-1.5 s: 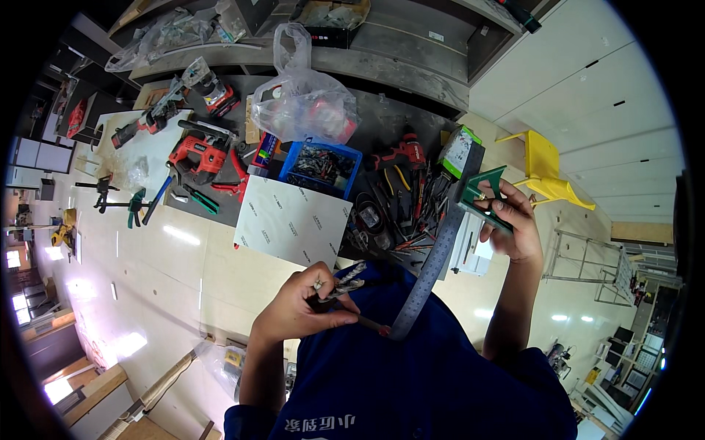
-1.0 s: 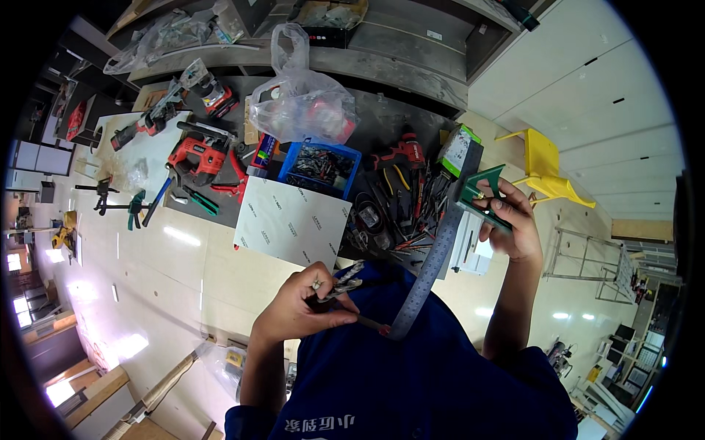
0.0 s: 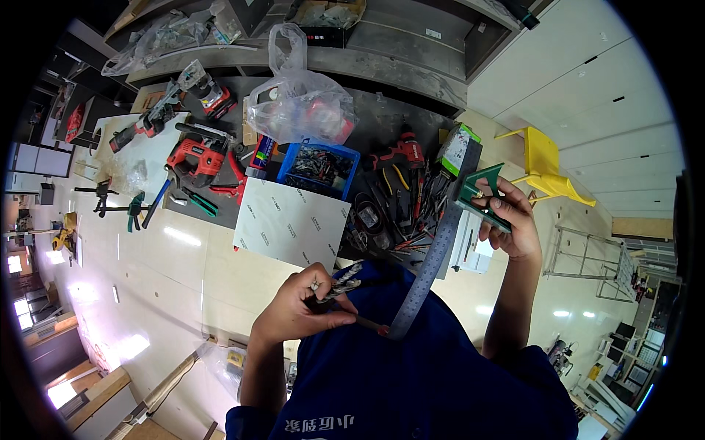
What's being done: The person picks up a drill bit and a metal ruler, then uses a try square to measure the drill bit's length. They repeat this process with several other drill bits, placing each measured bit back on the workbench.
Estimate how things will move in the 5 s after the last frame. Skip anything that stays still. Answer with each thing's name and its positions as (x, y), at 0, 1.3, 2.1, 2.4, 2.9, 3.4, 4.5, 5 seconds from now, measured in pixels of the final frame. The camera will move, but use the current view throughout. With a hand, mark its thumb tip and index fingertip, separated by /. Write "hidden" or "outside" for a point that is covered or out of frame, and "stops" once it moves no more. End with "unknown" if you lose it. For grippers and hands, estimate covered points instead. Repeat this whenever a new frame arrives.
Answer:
green combination square with steel ruler: hidden (479, 251) (470, 244) (433, 220) (338, 226) (306, 253) (377, 261) (345, 247)
bunch of steel drill bits: (333, 287) (374, 185) (366, 184) (335, 231) (307, 273) (282, 240) (308, 228) (323, 232)
red-tipped drill bit: (370, 323) (378, 203) hidden hidden hidden hidden hidden hidden
left hand: (350, 318)/(316, 296) (376, 202)/(366, 193) (374, 196)/(363, 193) (341, 235)/(341, 244) (311, 279)/(321, 288) (282, 237)/(297, 245) (316, 235)/(316, 249) (338, 232)/(342, 239)

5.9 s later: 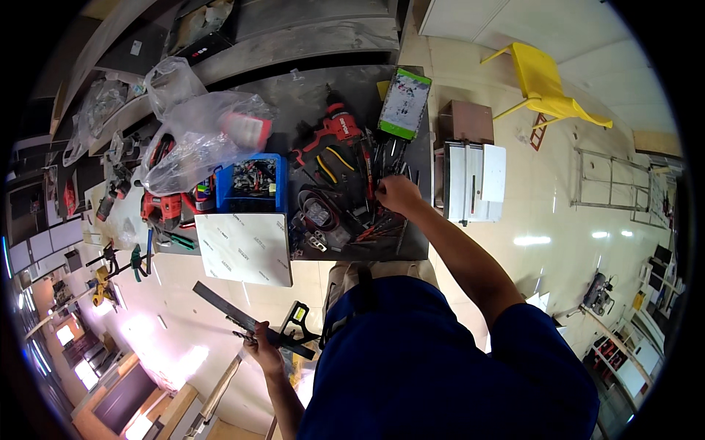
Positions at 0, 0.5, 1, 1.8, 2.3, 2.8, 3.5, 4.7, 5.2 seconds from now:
green combination square with steel ruler: (264, 331) (268, 324) (242, 316) (206, 288) (205, 296) (205, 295) (195, 310) (178, 312) (173, 314)
bunch of steel drill bits: (243, 334) (252, 329) (223, 322) (188, 314) (187, 320) (190, 322) (183, 341) (174, 335) (173, 349)
long silver twist drill bit: hidden hidden (385, 191) (280, 334) (278, 341) (276, 345) (284, 371) (273, 388) (281, 399)
left hand: (258, 324)/(265, 326) (265, 320)/(274, 321) (233, 312)/(247, 312) (216, 334)/(221, 325) (213, 340)/(226, 329) (217, 342)/(229, 331) (214, 364)/(221, 352) (212, 357)/(218, 349) (219, 384)/(217, 374)
right hand: (378, 194)/(384, 188) (376, 198)/(390, 197) (377, 195)/(389, 198) (291, 340)/(270, 338) (276, 352)/(263, 329) (272, 364)/(276, 332) (279, 385)/(280, 366) (274, 405)/(283, 381) (282, 413)/(284, 398)

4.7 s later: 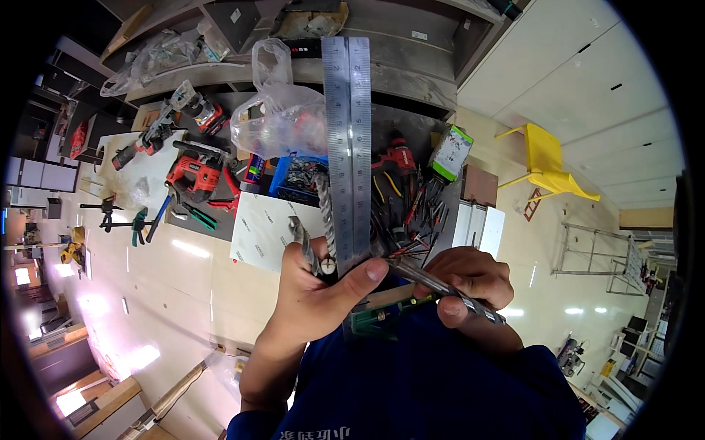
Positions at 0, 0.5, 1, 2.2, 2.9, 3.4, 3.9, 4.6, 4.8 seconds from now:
green combination square with steel ruler: (352, 214) (357, 211) (364, 209) (289, 226) (271, 262) (244, 276) (247, 276) stops
bunch of steel drill bits: (318, 244) (318, 257) (320, 265) (227, 218) (190, 282) (164, 292) (165, 295) stops
long silver twist drill bit: (443, 288) (445, 302) (451, 311) (396, 290) (347, 318) stops
left hand: (383, 262)/(381, 260) (395, 286)/(370, 290) (393, 295)/(378, 289) (254, 205)/(282, 207) (201, 258)/(220, 232) (172, 272)/(184, 244) (175, 273)/(187, 245) (177, 275)/(189, 247) (179, 276)/(192, 246)
right hand: (441, 308)/(455, 279) (437, 324)/(453, 297) (439, 339)/(453, 302) (386, 314)/(385, 301) (349, 344)/(345, 334) (351, 356)/(344, 345) stops

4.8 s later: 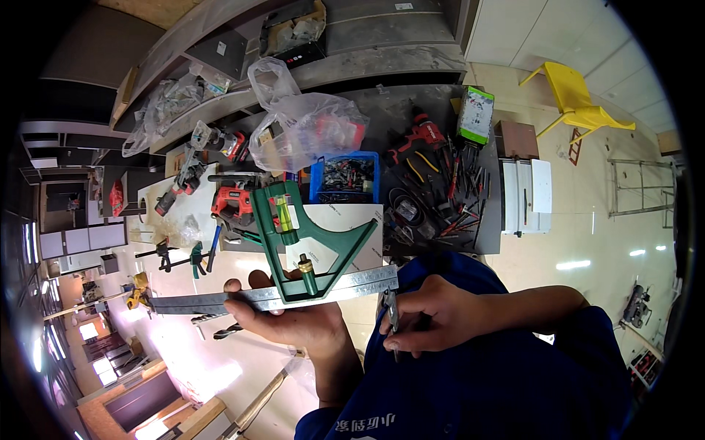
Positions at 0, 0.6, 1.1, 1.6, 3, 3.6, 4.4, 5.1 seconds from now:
green combination square with steel ruler: (291, 291) (290, 293) (291, 293) (291, 293) (325, 293) (328, 296) (348, 301) (327, 295)
bunch of steel drill bits: (222, 324) (222, 327) (223, 327) (223, 327) (287, 294) (294, 301) (315, 299) (300, 291)
long silver twist drill bit: (392, 318) (392, 319) (392, 318) (392, 318) (431, 190) hidden hidden hidden
left hand: (227, 304)/(234, 277) (227, 306)/(234, 279) (228, 305)/(236, 280) (229, 308)/(235, 281) (294, 279)/(308, 284) (302, 284)/(313, 290) (325, 290)/(337, 293) (307, 283)/(320, 283)
right hand: (398, 346)/(392, 337) (397, 347)/(392, 338) (397, 346)/(393, 338) (397, 345)/(393, 338) (432, 200)/(436, 197) (482, 160)/(484, 158) (421, 261)/(415, 253) (483, 248)/(481, 245)

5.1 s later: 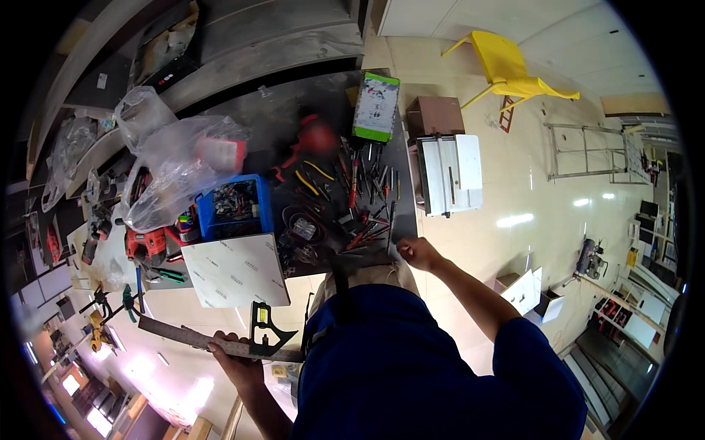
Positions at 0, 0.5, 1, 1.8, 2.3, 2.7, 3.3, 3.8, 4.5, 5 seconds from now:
green combination square with steel ruler: (231, 346) (247, 332) (251, 335) (248, 341) (247, 351) (238, 351) (195, 342) (187, 340) (185, 343) (192, 348)
bunch of steel drill bits: (205, 349) hidden hidden (218, 341) (219, 354) (212, 354) (175, 343) (167, 341) (166, 344) (172, 349)
white board with printed film: (236, 272) (236, 272) (236, 272) (236, 272) (236, 272) (236, 272) (235, 257) (243, 194) (235, 214) (237, 210)
left hand: (208, 342)/(223, 334) (223, 327)/(240, 324) (225, 328)/(244, 325) (222, 336)/(240, 331) (219, 347)/(237, 345) (214, 348)/(230, 346) (177, 336)/(188, 340) (168, 335)/(181, 338) (167, 337)/(179, 339) (173, 343)/(185, 348)
right hand: (401, 251)/(398, 248) (387, 248)/(387, 243) (390, 224)/(393, 219) (381, 220)/(385, 219) (383, 213)/(382, 206) (322, 248)/(325, 232) (284, 240)/(292, 240) (297, 192)/(299, 195) (278, 242)/(286, 240) (255, 266)/(260, 265)

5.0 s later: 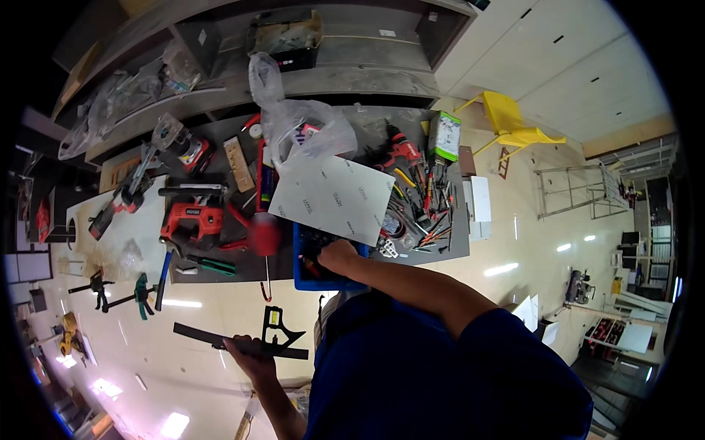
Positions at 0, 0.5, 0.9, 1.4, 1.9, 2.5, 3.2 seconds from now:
green combination square with steel ruler: (250, 345) (248, 337) (252, 336) (251, 334) (277, 293) (377, 300) (474, 271)
bunch of steel drill bits: (220, 346) (219, 335) (221, 333) (218, 320) (233, 317) (292, 301) (453, 277)
short dark drill bit: hidden hidden hidden hidden (379, 278) (479, 277) (536, 244)
left hand: (224, 339)/(240, 346) (224, 328)/(241, 337) (225, 327)/(242, 338) (225, 318)/(241, 329) (238, 275)/(263, 282) (297, 303)/(339, 286) (457, 277)/(457, 270)
right hand: (329, 261)/(332, 262) (327, 262)/(330, 263) (325, 264)/(326, 265) (323, 272)/(324, 269) (394, 271)/(387, 266) (474, 292)/(486, 271) (531, 253)/(542, 238)

